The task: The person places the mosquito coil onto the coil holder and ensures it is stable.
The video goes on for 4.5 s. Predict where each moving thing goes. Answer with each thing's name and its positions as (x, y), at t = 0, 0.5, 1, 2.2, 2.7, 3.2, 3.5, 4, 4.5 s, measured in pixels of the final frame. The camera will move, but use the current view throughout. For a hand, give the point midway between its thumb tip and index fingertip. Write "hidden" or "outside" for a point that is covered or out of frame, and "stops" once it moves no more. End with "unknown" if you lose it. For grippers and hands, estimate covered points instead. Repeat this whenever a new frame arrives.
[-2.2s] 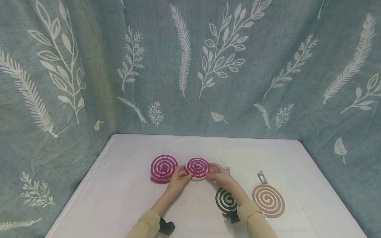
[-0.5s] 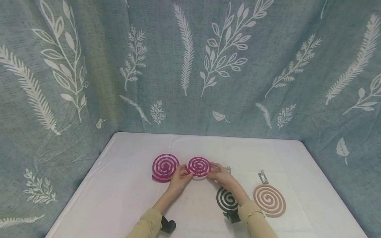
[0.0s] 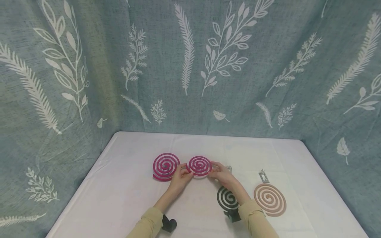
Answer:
left hand: (183, 167) (182, 167) (182, 167) (180, 168) (183, 169) (190, 164) (197, 168) (210, 178) (213, 188)
right hand: (201, 167) (201, 167) (201, 166) (202, 165) (206, 166) (212, 167) (220, 172) (233, 183) (237, 190)

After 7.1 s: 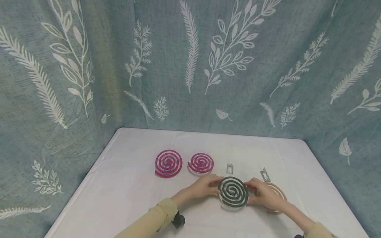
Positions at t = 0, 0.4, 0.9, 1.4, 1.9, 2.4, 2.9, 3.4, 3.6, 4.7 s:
dark green mosquito coil: (233, 191) (234, 184) (235, 175) (236, 165) (238, 156) (239, 152) (239, 153) (237, 156) (237, 158) (235, 162)
left hand: (214, 183) (215, 175) (213, 167) (213, 159) (216, 153) (217, 149) (217, 151) (216, 154) (216, 155) (216, 160)
right hand: (235, 190) (237, 183) (238, 175) (240, 167) (243, 160) (243, 156) (242, 157) (241, 159) (241, 161) (239, 165)

